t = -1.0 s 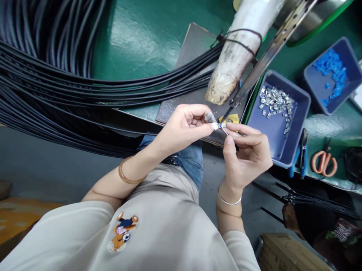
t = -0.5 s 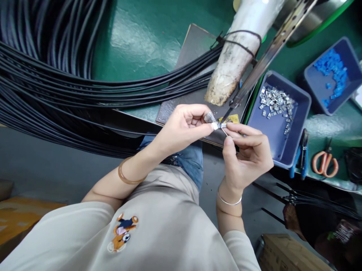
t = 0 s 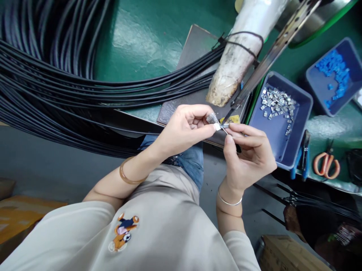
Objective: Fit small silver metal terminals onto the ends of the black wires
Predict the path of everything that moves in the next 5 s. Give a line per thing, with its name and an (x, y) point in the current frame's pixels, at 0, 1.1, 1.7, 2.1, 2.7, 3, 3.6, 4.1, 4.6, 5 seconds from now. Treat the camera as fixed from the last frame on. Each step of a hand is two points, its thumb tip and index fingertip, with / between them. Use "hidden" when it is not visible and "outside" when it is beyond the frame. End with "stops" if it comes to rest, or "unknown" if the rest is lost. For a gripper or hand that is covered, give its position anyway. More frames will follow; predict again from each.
black cable: (141, 133) (142, 135) (142, 134) (142, 134) (140, 137) (140, 132) (135, 138) (129, 145) (105, 151) (115, 146)
small silver metal terminal: (226, 126) (223, 126) (225, 122) (222, 125) (225, 125) (225, 122) (223, 139) (211, 146) (213, 149) (218, 142)
thin silver solder wire: (226, 132) (225, 134) (226, 131) (224, 134) (226, 133) (225, 130) (248, 145) hidden hidden hidden
left hand: (220, 129)/(211, 132) (227, 134)/(211, 132) (230, 130)/(215, 129) (224, 131)/(212, 131) (219, 129)/(216, 135) (219, 127)/(223, 130) (212, 140)/(206, 147) (205, 151)/(204, 153) (210, 162)/(203, 155) (217, 150)/(213, 147)
right hand: (225, 137)/(230, 140) (223, 141)/(228, 144) (224, 139)/(231, 141) (223, 141)/(228, 144) (225, 140)/(228, 140) (223, 138)/(228, 139) (243, 147)/(249, 141) (212, 150)/(214, 152) (217, 146)/(215, 151) (221, 144)/(217, 145)

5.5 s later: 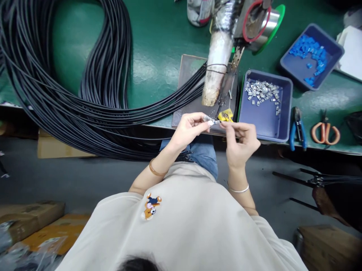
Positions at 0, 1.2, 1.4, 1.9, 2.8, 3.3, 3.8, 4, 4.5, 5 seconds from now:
black cable: (158, 139) (160, 136) (160, 136) (152, 151) hidden hidden hidden hidden hidden hidden
black cable: hidden hidden hidden hidden (156, 120) (155, 130) (162, 151) (159, 152) (163, 153) (160, 152)
small silver metal terminal: (218, 122) (219, 120) (220, 121) (206, 161) hidden hidden hidden hidden hidden hidden
thin silver solder wire: hidden (221, 125) (221, 125) (275, 108) (254, 72) (253, 82) (252, 85) (249, 89) (250, 88) (252, 93)
left hand: (218, 124)/(211, 128) (220, 121)/(214, 124) (219, 122)/(215, 125) (200, 161)/(199, 164) (191, 105)/(192, 105) (199, 126)/(197, 126) (212, 136)/(217, 133) (208, 131)/(211, 126) (219, 139)/(217, 140) (211, 127)/(205, 131)
right hand: (229, 128)/(231, 125) (222, 128)/(224, 131) (222, 129)/(225, 132) (315, 139)/(308, 149) (252, 105)/(253, 106) (250, 117)/(251, 118) (242, 124)/(243, 125) (242, 126)/(242, 126) (245, 125)/(242, 125) (257, 121)/(259, 120)

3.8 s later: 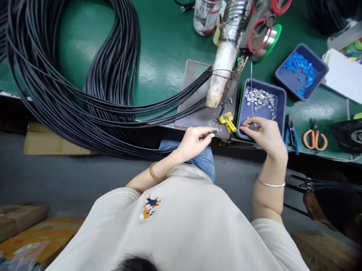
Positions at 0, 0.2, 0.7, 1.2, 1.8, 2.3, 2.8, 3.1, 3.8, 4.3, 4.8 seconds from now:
thin silver solder wire: (252, 92) (249, 95) (250, 94) (252, 98) (233, 105) (235, 105) (234, 105) (235, 105) (235, 105) hidden hidden
left hand: (214, 137)/(218, 135) (211, 131)/(213, 127) (221, 140)/(218, 141) (214, 127)/(208, 131) (217, 129)/(210, 133) (218, 129)/(210, 133) (220, 131)/(212, 133) (219, 131)/(211, 134) (219, 132)/(212, 135) (220, 133)/(212, 135) (217, 132)/(213, 134)
right hand: (241, 127)/(242, 128) (242, 129)/(241, 129) (244, 128)/(241, 128) (256, 124)/(257, 124) (217, 131)/(215, 132) (229, 125)/(225, 128) (224, 127)/(221, 131) (225, 126)/(222, 131) (225, 126)/(222, 133) (222, 127)/(221, 134) (223, 130)/(222, 132)

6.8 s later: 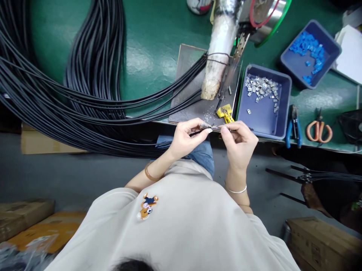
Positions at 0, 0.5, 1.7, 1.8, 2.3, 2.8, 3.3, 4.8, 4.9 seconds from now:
left hand: (211, 132)/(209, 133) (214, 138)/(208, 138) (218, 140)/(208, 136) (217, 136)/(208, 134) (218, 137)/(208, 134) (217, 136)/(210, 132) (216, 136)/(209, 136) (214, 129)/(207, 133) (216, 129)/(207, 133)
right hand: (222, 127)/(219, 129) (218, 132)/(217, 135) (217, 129)/(216, 132) (220, 129)/(217, 127) (213, 135)/(208, 127) (218, 132)/(213, 126) (215, 134)/(211, 129) (218, 131)/(212, 129) (217, 131)/(212, 128)

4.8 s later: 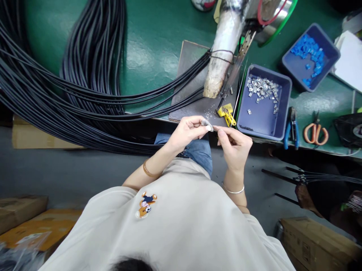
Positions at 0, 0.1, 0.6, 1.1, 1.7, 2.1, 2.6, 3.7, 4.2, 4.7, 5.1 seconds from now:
black cable: (154, 144) (154, 144) (154, 144) (156, 144) (154, 144) (155, 142) (156, 141) (157, 139) stops
small silver metal terminal: (249, 112) (249, 112) (249, 112) (249, 112) (239, 115) (232, 117) (219, 119) (219, 115) (220, 112) stops
thin silver solder wire: hidden hidden hidden (254, 101) (238, 114) (228, 122) (222, 123) (219, 120) (221, 117) stops
left hand: (216, 128)/(208, 131) (217, 128)/(208, 131) (220, 131)/(208, 132) (218, 133)/(215, 137) (217, 121)/(207, 125) (213, 123)/(208, 126) (214, 121)/(209, 125) (217, 120)/(213, 123) (218, 115)/(213, 120) (219, 113)/(212, 121) (218, 114)/(210, 122)
right hand: (219, 131)/(213, 128) (219, 130)/(213, 127) (224, 128)/(218, 124) (255, 123)/(257, 128) (253, 111)/(253, 113) (235, 121)/(236, 122) (225, 126)/(226, 126) (221, 125)/(222, 127) (221, 121)/(223, 122) stops

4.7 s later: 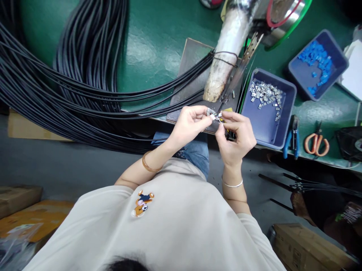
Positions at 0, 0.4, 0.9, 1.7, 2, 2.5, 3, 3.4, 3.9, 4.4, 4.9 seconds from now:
small silver metal terminal: (219, 115) (218, 116) (219, 115) (219, 115) (220, 114) (218, 118) (217, 122) (217, 122) (218, 119) (219, 116) (219, 115)
left hand: (218, 118)/(210, 126) (217, 119)/(208, 127) (215, 118)/(208, 128) (216, 118)/(211, 125) (216, 119)/(212, 125) (214, 120)/(209, 124) (215, 126)/(210, 129) (213, 127)/(208, 131) (221, 123)/(208, 127) (224, 118)/(211, 123) (221, 119)/(212, 122)

